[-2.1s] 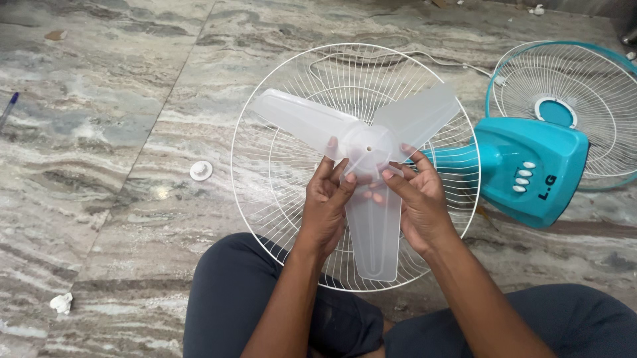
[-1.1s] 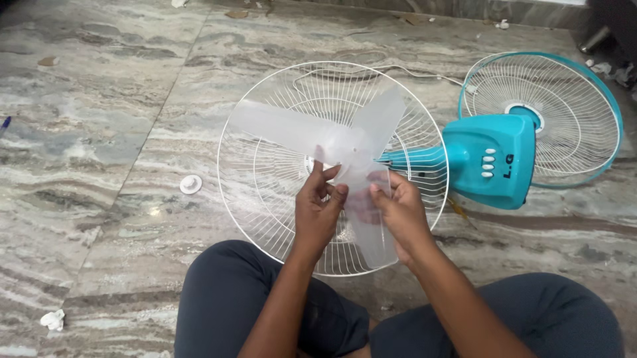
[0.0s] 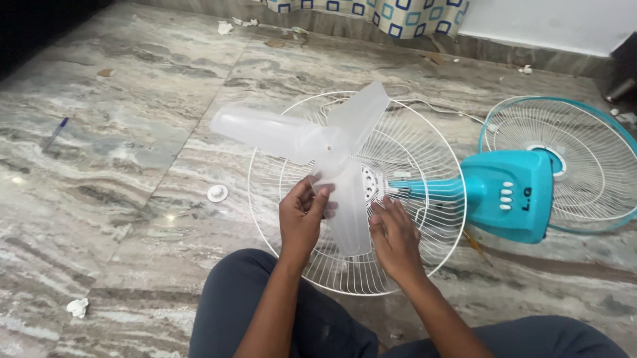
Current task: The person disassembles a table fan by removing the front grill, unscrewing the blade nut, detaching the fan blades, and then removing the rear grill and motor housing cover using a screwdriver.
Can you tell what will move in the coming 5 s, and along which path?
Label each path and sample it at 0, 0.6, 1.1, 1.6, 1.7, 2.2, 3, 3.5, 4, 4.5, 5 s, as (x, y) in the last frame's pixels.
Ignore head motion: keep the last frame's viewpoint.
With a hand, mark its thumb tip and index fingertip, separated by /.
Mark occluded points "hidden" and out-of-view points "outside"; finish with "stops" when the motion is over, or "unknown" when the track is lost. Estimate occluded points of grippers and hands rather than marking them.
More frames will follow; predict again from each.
translucent three-blade fan propeller: (327, 148) (240, 122) (142, 174) (141, 181) (148, 185) (150, 167) stops
left hand: (325, 190)/(320, 174) (235, 166)/(224, 151) (147, 200)/(140, 193) (145, 206)/(140, 205) (151, 209)/(142, 210) (215, 191)/(183, 171) (218, 150)/(180, 123) (333, 186)/(324, 166) (347, 200)/(338, 176) (343, 206)/(336, 167) (338, 203)/(324, 163)
right hand: (372, 220)/(375, 203) (360, 239)/(372, 210) (360, 241)/(371, 212) (357, 241)/(368, 212) (356, 241)/(367, 212) (355, 239)/(366, 211) (354, 236)/(365, 209) (351, 239)/(361, 212) (353, 237)/(363, 212) (356, 203)/(366, 180) (363, 202)/(375, 180)

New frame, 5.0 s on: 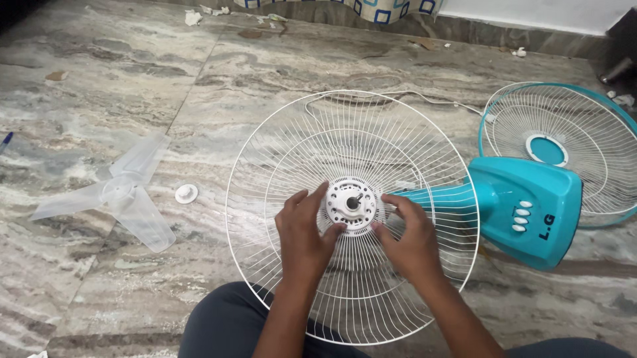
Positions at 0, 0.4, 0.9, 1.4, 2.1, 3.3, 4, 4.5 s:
left hand: (343, 230)/(324, 185) (331, 217)/(319, 188) (260, 212)/(222, 196) (244, 205)/(236, 190) (359, 230)/(334, 195) (351, 241)/(341, 216) (350, 232)/(347, 183) (347, 233)/(346, 186)
right hand: (372, 226)/(384, 199) (437, 209)/(442, 200) (465, 206)/(462, 201) (474, 208)/(465, 196) (445, 198)/(485, 171) (374, 213)/(350, 189) (342, 222)/(370, 198) (344, 216)/(367, 200)

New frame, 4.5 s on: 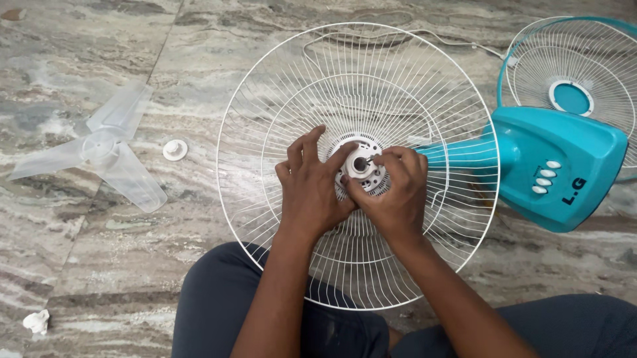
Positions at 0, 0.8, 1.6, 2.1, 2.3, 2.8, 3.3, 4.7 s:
left hand: (352, 198)/(352, 148) (368, 205)/(339, 160) (366, 210)/(350, 149) (368, 208)/(341, 174) (368, 208)/(341, 170) (366, 213)/(349, 150) (368, 208)/(340, 172) (368, 207)/(341, 175)
right hand: (349, 181)/(375, 163) (373, 175)/(377, 137) (378, 170)/(381, 148) (382, 174)/(386, 145) (373, 179)/(377, 142) (377, 168)/(387, 148) (382, 180)/(386, 137) (375, 181)/(382, 138)

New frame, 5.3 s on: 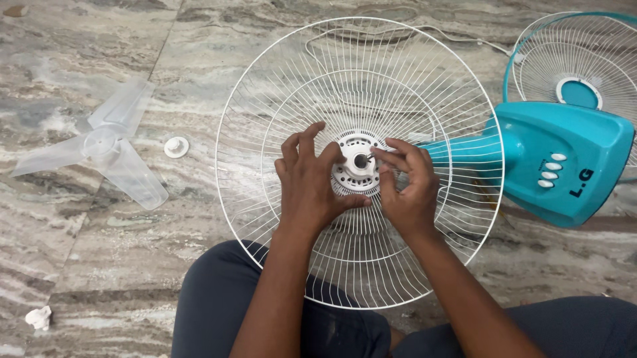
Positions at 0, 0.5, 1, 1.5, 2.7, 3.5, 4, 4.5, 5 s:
left hand: (368, 208)/(341, 165) (365, 213)/(356, 143) (368, 210)/(341, 159) (367, 216)/(357, 140) (368, 215)/(351, 145) (368, 213)/(345, 150) (367, 215)/(351, 149) (367, 214)/(348, 148) (368, 210)/(339, 161)
right hand: (383, 167)/(389, 141) (376, 169)/(390, 140) (384, 166)/(392, 143) (383, 177)/(387, 138) stops

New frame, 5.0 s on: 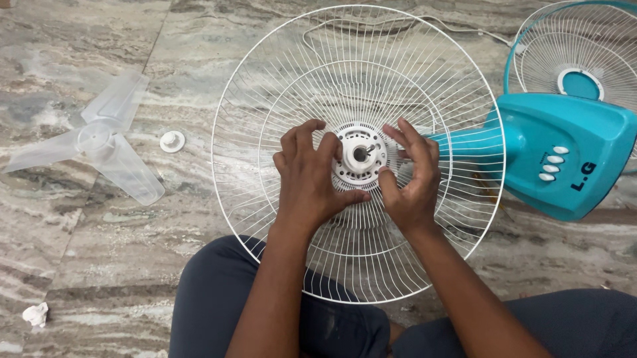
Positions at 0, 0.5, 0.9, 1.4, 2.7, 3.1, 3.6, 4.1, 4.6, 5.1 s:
white plastic ring lock nut: (359, 154) (360, 154) (360, 154) (359, 153) (360, 151) (362, 152) (367, 146) (371, 141) (280, 97) (174, 114)
left hand: (368, 203)/(339, 153) (368, 207)/(349, 141) (368, 206)/(348, 140) (368, 204)/(342, 146) (360, 178)/(351, 136) (357, 171)/(358, 132) (357, 161)/(360, 127) (358, 158)/(362, 125) (278, 120)/(260, 84) (176, 126)/(153, 113)
right hand: (387, 170)/(399, 125) (386, 168)/(394, 128) (389, 169)/(395, 132) (386, 170)/(395, 127) (370, 168)/(373, 140) (370, 167)/(374, 138) (365, 167)/(382, 128) (362, 168)/(391, 124) (367, 171)/(382, 132) (364, 171)/(371, 153)

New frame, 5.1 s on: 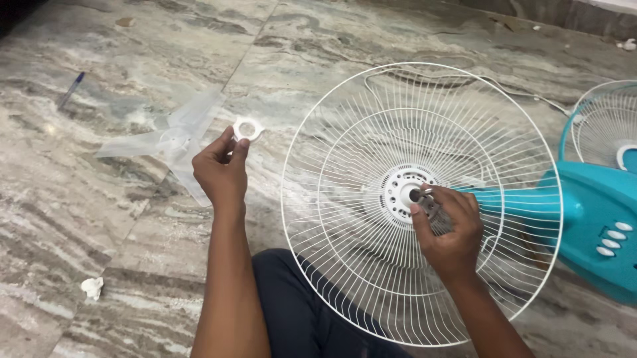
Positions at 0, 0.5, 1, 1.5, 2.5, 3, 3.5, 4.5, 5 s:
white plastic ring lock nut: (247, 129) (241, 166) (246, 169) (244, 170) (237, 181) stops
white wire rear fan grill: (413, 197) (413, 197) (413, 197) (413, 197) (408, 197) (405, 194) (406, 189) (407, 88) (321, 60)
left hand: (248, 141)/(231, 126) (242, 170)/(230, 164) (246, 168)/(232, 151) (245, 171)/(233, 145) (292, 158)/(286, 150) (290, 159)/(292, 155) (288, 157)/(288, 153) (255, 164)/(259, 129) (260, 144)/(226, 138)
right hand: (415, 208)/(425, 191) (416, 206)/(426, 193) (416, 206)/(425, 193) (416, 206)/(425, 192) (436, 204)/(447, 186) (543, 204)/(539, 201) (562, 205)/(543, 197) (503, 197)/(492, 169) (424, 214)/(437, 186)

